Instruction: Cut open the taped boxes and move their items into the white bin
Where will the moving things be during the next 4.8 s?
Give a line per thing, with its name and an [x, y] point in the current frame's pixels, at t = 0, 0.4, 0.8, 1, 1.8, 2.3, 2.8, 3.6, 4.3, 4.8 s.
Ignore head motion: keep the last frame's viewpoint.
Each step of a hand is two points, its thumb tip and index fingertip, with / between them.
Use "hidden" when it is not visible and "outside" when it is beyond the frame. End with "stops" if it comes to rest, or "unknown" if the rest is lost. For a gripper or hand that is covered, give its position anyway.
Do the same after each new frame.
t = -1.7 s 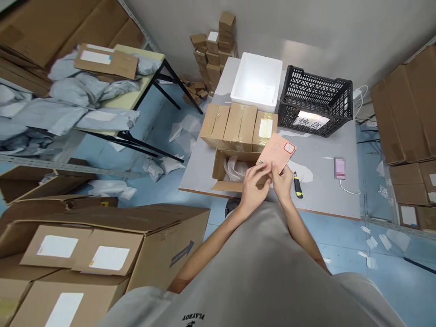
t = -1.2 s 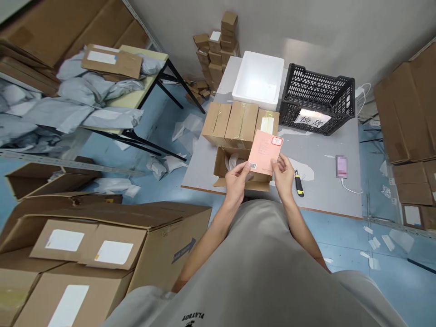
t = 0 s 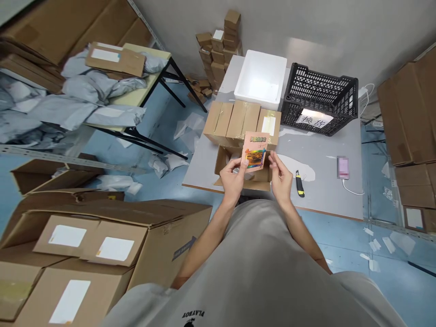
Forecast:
pink card packet: [255, 152] [267, 157] [264, 160] [257, 154] [262, 158] [264, 159] [249, 162] [264, 157] [263, 163] [266, 158]
left hand: [250, 160]/[249, 161] [263, 169]/[260, 160] [253, 162]/[255, 162] [252, 161]/[252, 160] [254, 167]/[256, 166] [258, 164]/[256, 155] [255, 158]/[257, 150] [253, 162]/[250, 163] [252, 160]/[251, 161] [266, 165]/[269, 160]
right hand: [272, 162]/[267, 153] [269, 162]/[270, 172] [269, 161]/[264, 161] [268, 163]/[266, 154] [268, 160]/[262, 164] [272, 160]/[267, 160] [253, 175]/[245, 172] [276, 165]/[275, 161] [273, 165]/[271, 168] [268, 158]/[264, 155]

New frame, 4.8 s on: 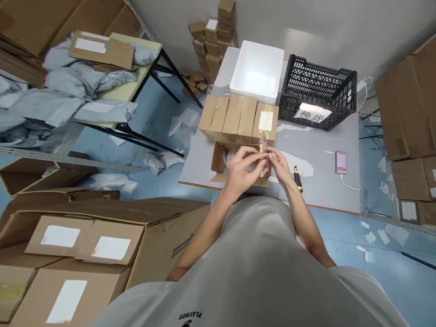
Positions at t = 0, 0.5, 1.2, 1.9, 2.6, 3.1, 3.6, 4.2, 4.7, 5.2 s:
pink card packet: [264, 153] [269, 149] [260, 162] [257, 81] stops
open cardboard box: [228, 166] [228, 166] [228, 166] [228, 166] [243, 171] [282, 219] [312, 248] [332, 234] [319, 225] [319, 225]
left hand: [264, 160]/[267, 155] [271, 160]/[274, 154] [258, 154]/[256, 148] [200, 143]/[201, 144] [212, 163]/[221, 166] [262, 218]/[264, 214] [324, 255]/[314, 256] [360, 234]/[358, 236] [312, 228]/[307, 226] [229, 187]/[226, 187]
right hand: [266, 153]/[262, 150] [262, 157]/[257, 150] [274, 160]/[272, 150] [281, 156]/[281, 157] [281, 171]/[274, 172] [326, 249]/[313, 245] [363, 308]/[353, 312] [374, 301]/[365, 294] [347, 252]/[340, 247] [283, 191]/[281, 187]

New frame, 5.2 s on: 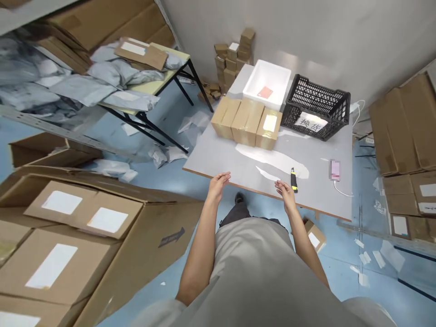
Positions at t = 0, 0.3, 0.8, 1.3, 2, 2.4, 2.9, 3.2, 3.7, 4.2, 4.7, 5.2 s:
narrow taped cardboard box: [225, 116] [225, 116] [225, 114] [237, 135] [256, 167] [253, 172] [254, 166] [252, 171] stops
left hand: [229, 175]/[226, 176] [208, 136]/[205, 133] [232, 126]/[217, 115] unknown
right hand: [278, 184]/[276, 182] [244, 168]/[244, 169] [248, 163]/[250, 167] [250, 160]/[251, 163] [269, 174]/[268, 170] [270, 185]/[272, 182] [269, 179]/[271, 176] [267, 177]/[270, 175] [268, 185]/[267, 184] [269, 174]/[271, 173] [267, 188]/[265, 184] [269, 177]/[268, 176]

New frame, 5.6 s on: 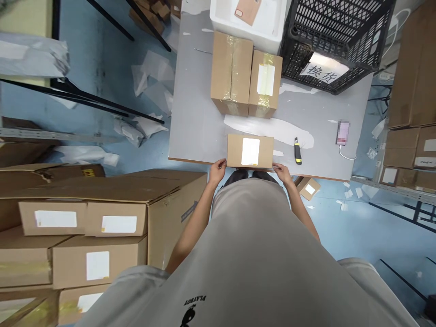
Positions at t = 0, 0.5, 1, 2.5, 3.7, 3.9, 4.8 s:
left hand: [226, 162]/[228, 159] [225, 152]/[224, 149] [219, 154]/[221, 151] unknown
right hand: [272, 166]/[270, 164] [276, 156]/[274, 151] [273, 158]/[271, 156] [268, 165]/[267, 161] [276, 150]/[276, 151] [283, 150]/[283, 149] [264, 152]/[260, 152]

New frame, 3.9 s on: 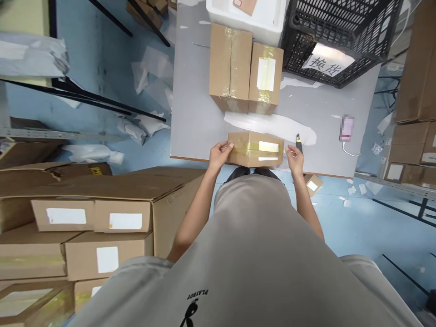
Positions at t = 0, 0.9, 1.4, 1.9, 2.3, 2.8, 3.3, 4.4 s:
narrow taped cardboard box: [255, 149] [249, 150] [263, 148] [264, 150] [240, 150] [254, 151] [258, 148] [269, 151]
left hand: [233, 144]/[229, 143] [238, 150]/[230, 145] [239, 146]/[239, 151] [245, 147]/[242, 146] [221, 148]/[218, 148] [228, 148]/[224, 148] [249, 146]/[239, 145] [273, 169]/[270, 153]
right hand: [284, 147]/[285, 146] [265, 150]/[261, 150] [288, 148]/[286, 148] [285, 150]/[282, 148] [259, 151]/[257, 149] [282, 149]/[279, 151] [271, 151]/[272, 144] [289, 153]/[289, 155]

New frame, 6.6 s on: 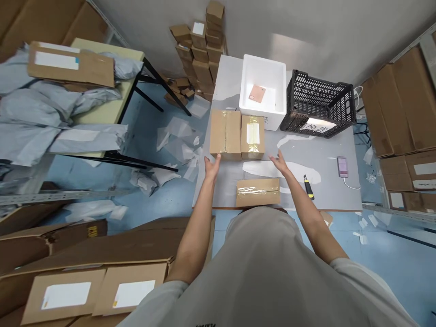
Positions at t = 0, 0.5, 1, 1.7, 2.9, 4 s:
narrow taped cardboard box: [258, 192] [262, 190] [267, 189] [275, 191] [274, 190] [267, 191]
black and yellow utility knife: [309, 187] [309, 184] [303, 188] [289, 189] [273, 195] [309, 184]
right hand: [268, 156]/[278, 150] [307, 188]/[309, 180] [298, 180]/[298, 182] [287, 187]/[287, 186] [262, 196]/[262, 192] [303, 185]/[304, 185]

